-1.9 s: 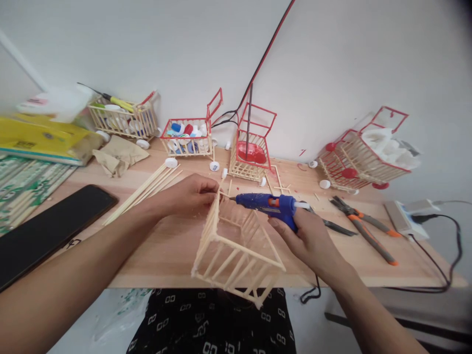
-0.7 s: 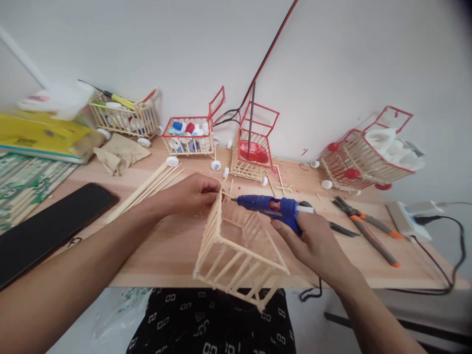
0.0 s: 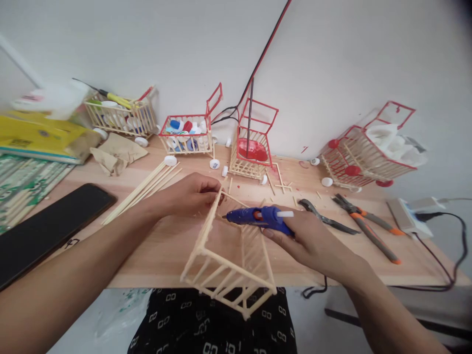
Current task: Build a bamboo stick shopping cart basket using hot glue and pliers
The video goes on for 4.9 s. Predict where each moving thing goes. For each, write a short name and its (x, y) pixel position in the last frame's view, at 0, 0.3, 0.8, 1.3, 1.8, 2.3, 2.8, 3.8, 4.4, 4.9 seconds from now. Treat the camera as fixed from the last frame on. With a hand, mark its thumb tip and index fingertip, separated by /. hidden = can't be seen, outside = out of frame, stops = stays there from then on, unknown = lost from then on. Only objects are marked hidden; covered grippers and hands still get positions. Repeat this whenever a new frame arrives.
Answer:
bamboo stick basket frame: (229, 256) (229, 256) (226, 256) (232, 257) (234, 257) (236, 256) (227, 253) (241, 227) (236, 226) (237, 223)
blue hot glue gun: (263, 217) (258, 213) (251, 211) (277, 202) (277, 202) (276, 202) (332, 199) (392, 227) (389, 230) (389, 230)
left hand: (221, 198)/(219, 207) (220, 198)/(218, 207) (222, 199)/(219, 208) (222, 200)/(220, 208) (222, 199)/(221, 208) (224, 199)/(220, 209) (222, 201)/(219, 209) (235, 182)/(223, 182) (221, 179)/(221, 184) (220, 184)/(223, 191)
right hand: (265, 231)/(269, 232) (261, 227)/(264, 224) (254, 225)/(262, 221) (275, 216)/(298, 227) (276, 213)/(302, 227) (275, 213)/(298, 227) (324, 217)/(322, 220) (390, 234)/(387, 227) (339, 200)/(321, 195) (262, 181)/(255, 187)

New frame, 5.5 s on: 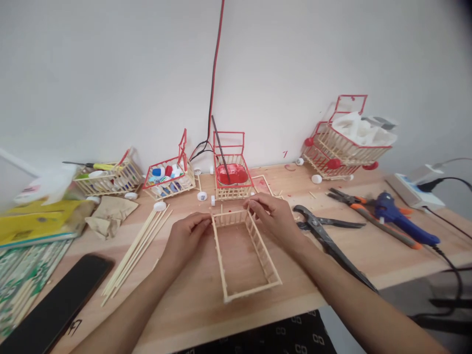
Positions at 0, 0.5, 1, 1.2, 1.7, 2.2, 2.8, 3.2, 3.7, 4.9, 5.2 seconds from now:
short bamboo stick: (222, 207) (222, 207) (222, 207) (222, 207) (222, 207) (222, 207) (222, 207) (222, 207) (222, 207) (207, 218) (189, 212)
left hand: (209, 221)/(218, 221) (210, 223)/(219, 229) (197, 212)/(204, 207) (199, 212)/(205, 207) (192, 206)/(198, 206) (192, 205)/(199, 203) (181, 200)/(185, 215) (187, 202)/(188, 223) (196, 208)/(199, 202) (205, 214)/(207, 219) (182, 216)/(186, 219)
right hand: (250, 203)/(245, 209) (250, 202)/(245, 209) (255, 198)/(247, 203) (257, 197)/(250, 205) (262, 195)/(255, 206) (263, 196)/(256, 206) (265, 194)/(262, 203) (263, 198)/(264, 214) (259, 199)/(250, 204) (258, 202)/(255, 215) (257, 203)/(254, 216)

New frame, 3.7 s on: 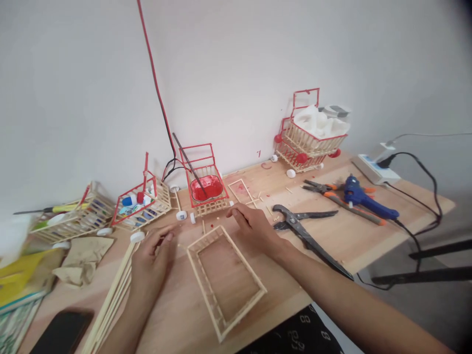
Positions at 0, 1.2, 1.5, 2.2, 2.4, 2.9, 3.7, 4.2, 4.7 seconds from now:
short bamboo stick: (204, 226) (190, 238) (168, 237) (195, 228) (196, 227) (195, 228) (190, 238) (186, 238) (185, 230)
left hand: (172, 235)/(176, 227) (185, 237)/(189, 241) (160, 246)/(166, 246) (186, 247)/(195, 237) (191, 241)/(195, 242) (190, 236)/(193, 242) (176, 241)/(186, 240) (173, 241)/(181, 242) (174, 235)/(177, 239)
right hand: (234, 211)/(228, 217) (233, 216)/(234, 228) (233, 216)/(233, 229) (229, 219)/(231, 233) stops

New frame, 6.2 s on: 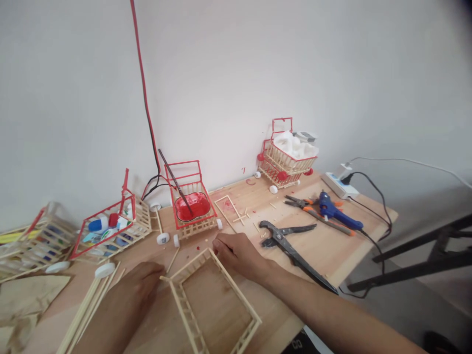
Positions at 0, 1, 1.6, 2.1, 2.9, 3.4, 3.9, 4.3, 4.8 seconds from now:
bamboo stick basket frame: (214, 305) (214, 305) (214, 305) (214, 305) (214, 305) (214, 305) (220, 329) (221, 324) (211, 333)
bunch of long bamboo sticks: (92, 305) (92, 305) (76, 325) (64, 347) outside stops
left hand: (152, 285)/(164, 282) (96, 348)/(94, 345) outside outside/(54, 353) outside outside outside outside outside
right hand: (216, 243)/(219, 258) (220, 242)/(217, 257) (226, 239)/(223, 251) (245, 249)/(233, 251) (244, 268)/(235, 260) (243, 267)/(235, 263) (255, 336)/(233, 317) (259, 320)/(236, 308) (267, 279)/(249, 265)

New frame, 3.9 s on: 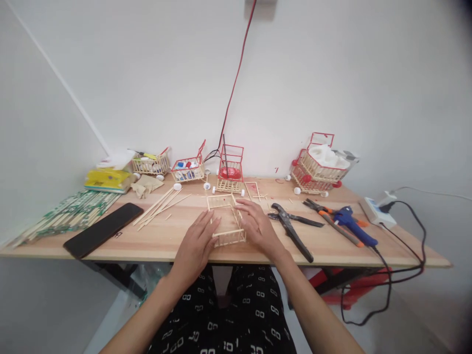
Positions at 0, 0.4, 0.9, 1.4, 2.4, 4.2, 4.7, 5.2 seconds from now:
bamboo stick basket frame: (226, 220) (227, 219) (223, 206) (222, 201) (227, 211) (241, 215) stops
left hand: (214, 237)/(222, 218) (216, 235)/(224, 225) (202, 215)/(204, 214) (204, 221)/(203, 221) (238, 248)/(242, 242) unknown
right hand: (242, 220)/(235, 208) (247, 215)/(237, 209) (260, 205)/(253, 200) (252, 207)/(244, 205) (242, 191)/(239, 193) (248, 204)/(244, 202) unknown

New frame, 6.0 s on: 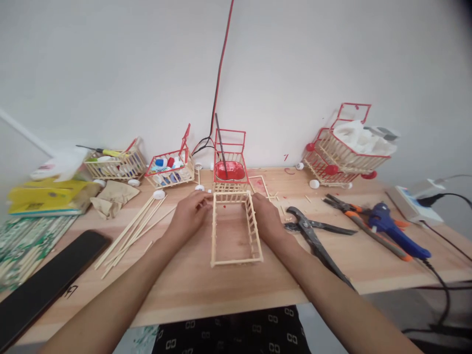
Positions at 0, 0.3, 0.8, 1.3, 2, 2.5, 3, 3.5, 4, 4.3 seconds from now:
left hand: (209, 205)/(218, 200) (216, 203)/(221, 205) (216, 203)/(222, 206) (214, 204)/(221, 208) (198, 207)/(203, 207) (194, 202)/(201, 199) (216, 202)/(222, 191) (219, 196)/(231, 188) (215, 197)/(228, 188) (214, 195)/(226, 187)
right hand: (250, 207)/(246, 211) (250, 204)/(246, 210) (249, 205)/(246, 210) (249, 206)/(245, 210) (249, 207)/(243, 209) (251, 205)/(245, 206) (249, 206)/(245, 186) (251, 207)/(246, 186) (247, 206)/(241, 184) (246, 205)/(241, 183)

